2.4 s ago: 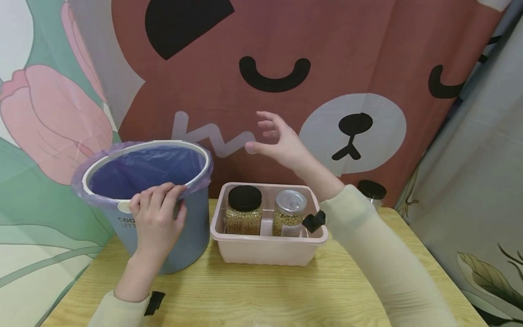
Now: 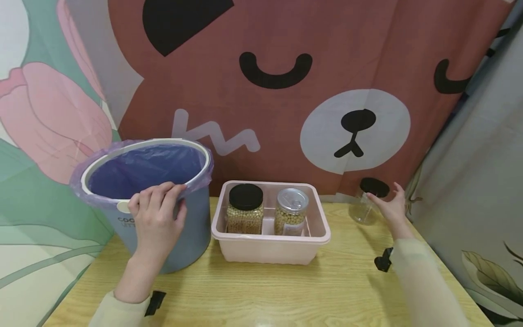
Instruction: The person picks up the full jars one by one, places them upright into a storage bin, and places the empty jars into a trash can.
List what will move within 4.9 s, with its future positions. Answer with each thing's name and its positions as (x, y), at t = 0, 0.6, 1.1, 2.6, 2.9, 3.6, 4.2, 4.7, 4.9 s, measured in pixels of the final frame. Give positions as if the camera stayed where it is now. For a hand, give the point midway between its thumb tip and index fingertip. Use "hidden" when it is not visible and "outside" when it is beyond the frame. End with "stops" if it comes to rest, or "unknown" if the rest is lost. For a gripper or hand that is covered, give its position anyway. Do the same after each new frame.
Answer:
empty clear jar with black lid: (369, 200) (370, 199) (370, 200) (363, 187) (359, 180) (322, 157) (279, 143) (238, 131) hidden
right hand: (386, 188) (381, 188) (381, 189) (379, 175) (376, 166) (338, 135) (291, 120) (248, 108) unknown

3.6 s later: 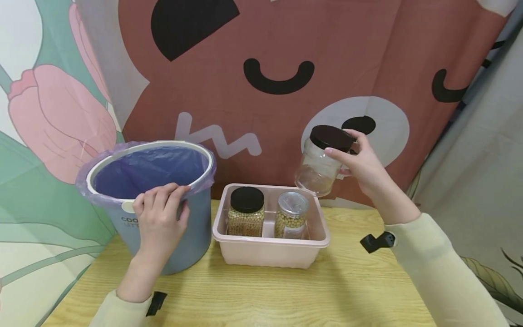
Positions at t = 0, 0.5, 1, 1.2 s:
empty clear jar with black lid: (323, 161) (282, 147) (242, 134) hidden
right hand: (339, 140) (293, 125) (252, 112) unknown

